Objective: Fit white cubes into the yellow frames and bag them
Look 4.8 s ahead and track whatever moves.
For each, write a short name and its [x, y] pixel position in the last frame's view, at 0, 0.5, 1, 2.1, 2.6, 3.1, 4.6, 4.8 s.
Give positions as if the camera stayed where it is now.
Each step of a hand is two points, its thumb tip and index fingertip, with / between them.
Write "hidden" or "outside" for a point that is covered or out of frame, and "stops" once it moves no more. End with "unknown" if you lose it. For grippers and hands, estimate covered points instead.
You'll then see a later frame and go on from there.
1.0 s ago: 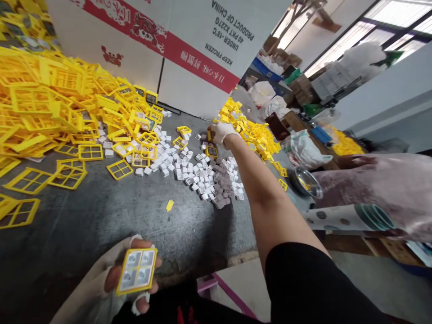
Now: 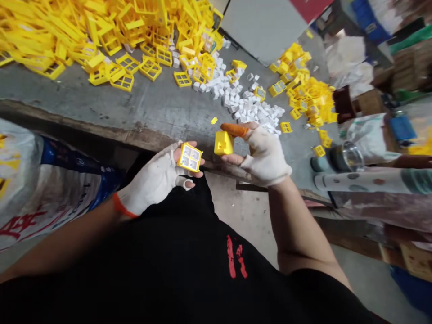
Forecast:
yellow four-pane frame: [190, 157] [196, 163] [190, 167] hidden hidden hidden hidden hidden
yellow plastic housing: [223, 143] [205, 171] [199, 173] hidden hidden hidden hidden hidden
yellow four-pane frame: [182, 79] [182, 79] [182, 79] [182, 79] [178, 80] [158, 138] [177, 158] [178, 161]
left hand: [188, 148]/[193, 146] [198, 160]/[199, 156] [197, 171]/[196, 151] unknown
right hand: [215, 154]/[215, 128] [204, 179]/[198, 145] [194, 176]/[184, 159] unknown

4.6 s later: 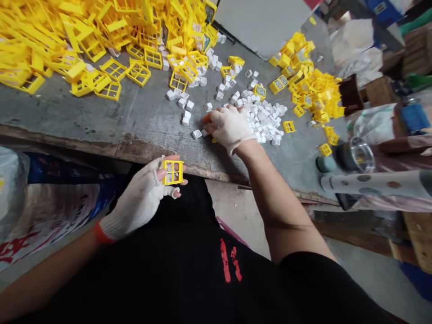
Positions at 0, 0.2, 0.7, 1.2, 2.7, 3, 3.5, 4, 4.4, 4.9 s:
yellow four-pane frame: [173, 172] [173, 175] [179, 178] [189, 182] [191, 183] [191, 184] [189, 183] [189, 188] [184, 182] [180, 176]
small white cube: hidden [204, 136] [203, 141] [216, 172] [187, 189] [187, 191] [184, 188] [186, 194] [180, 187] [175, 181]
small white cube: hidden hidden hidden hidden [219, 146] [216, 150] [213, 155] [187, 181] [180, 177] [176, 171]
left hand: [172, 165]/[176, 158] [172, 170]/[176, 162] [178, 171]/[182, 169] [192, 185]/[190, 170] [189, 179]/[192, 174] [189, 182]/[193, 175] [186, 175]/[193, 176] [188, 185]/[191, 179] [182, 176]/[187, 172] [177, 170]/[181, 167]
right hand: [208, 127]/[203, 124] [210, 128]/[202, 128] [208, 142]/[201, 137] [214, 175]/[204, 165] [226, 155]/[221, 149] [218, 148]/[218, 148] [216, 159]/[210, 152] [189, 186]/[185, 180] [209, 138]/[209, 138] [203, 151]/[203, 138]

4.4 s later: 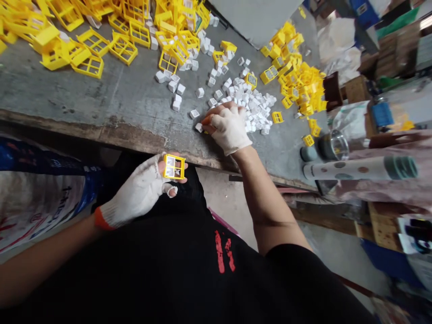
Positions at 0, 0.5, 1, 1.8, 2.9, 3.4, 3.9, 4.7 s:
yellow four-pane frame: [174, 167] [169, 162] [170, 166] [159, 157] [167, 109] [170, 109] [154, 152] [164, 163]
yellow plastic housing: [251, 79] [251, 79] [251, 79] [251, 79] [254, 66] [235, 74] [196, 140] [176, 161]
small white cube: [169, 172] [165, 166] [169, 173] [155, 160] [162, 112] [164, 112] [149, 158] hidden
small white cube: [170, 162] [165, 156] [167, 162] [156, 151] [163, 103] [165, 103] [149, 146] hidden
small white cube: [199, 127] [199, 127] [179, 168] [161, 162] [176, 102] [177, 103] [158, 158] hidden
small white cube: [194, 113] [194, 113] [194, 113] [188, 128] [175, 102] [177, 100] [159, 147] hidden
left hand: [172, 160]/[177, 157] [166, 154]/[171, 152] [170, 164]/[169, 154] [155, 147]/[162, 149] [170, 99]/[169, 109] [172, 97]/[171, 105] [151, 144]/[157, 142] [163, 156]/[166, 149]
right hand: [200, 126]/[200, 126] [194, 139]/[194, 126] [177, 174]/[178, 165] [187, 131]/[185, 128] [251, 59]/[245, 71] [225, 82]/[227, 68] [198, 148]/[200, 128] [174, 181]/[166, 141]

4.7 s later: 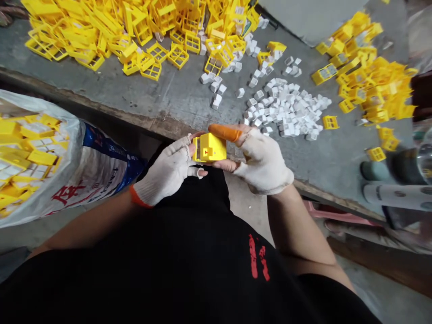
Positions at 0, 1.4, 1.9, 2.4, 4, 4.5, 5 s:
yellow four-pane frame: [178, 56] [178, 56] [178, 56] [170, 53] [206, 137] [202, 143] [184, 134]
small white cube: hidden hidden hidden hidden [223, 139] [206, 149] [189, 142]
small white cube: hidden hidden hidden hidden [218, 91] [218, 91] [215, 101]

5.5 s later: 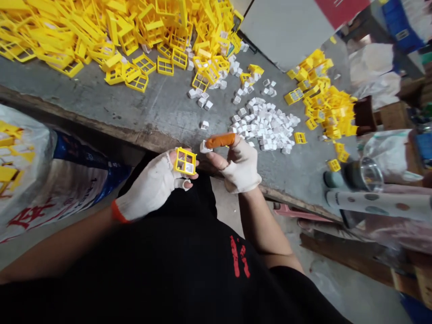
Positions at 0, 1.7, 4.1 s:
yellow four-pane frame: [186, 162] [203, 180] hidden
yellow plastic housing: [293, 96] [293, 96] [297, 84]
right hand: [207, 152]/[205, 147] [204, 177]/[210, 173] [288, 91]/[288, 82]

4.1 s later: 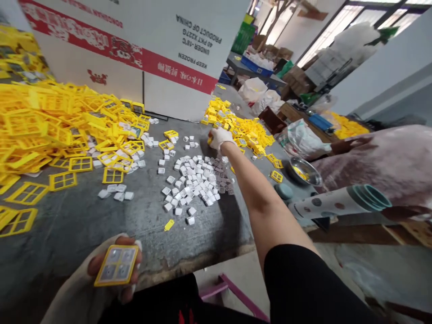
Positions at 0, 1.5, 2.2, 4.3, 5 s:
yellow four-pane frame: hidden hidden hidden [92, 258] outside
right hand: [210, 144]/[206, 138] outside/[106, 302] outside [101, 266]/[105, 258] [134, 208]/[136, 206]

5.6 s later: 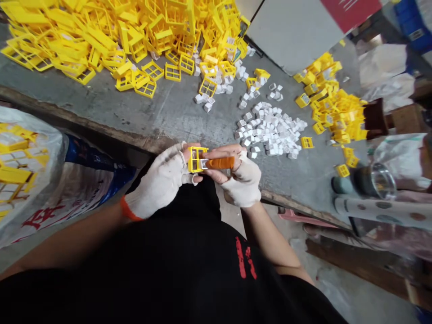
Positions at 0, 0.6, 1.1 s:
yellow four-pane frame: [198, 159] [172, 152] [185, 156]
small white cube: [204, 164] [177, 156] [189, 162]
small white cube: [208, 106] [206, 106] [194, 152]
left hand: [193, 149]/[192, 147] [167, 140]/[171, 144] [176, 143]/[185, 148]
right hand: [202, 173]/[198, 165] [207, 113]/[209, 108] [195, 155]/[196, 147]

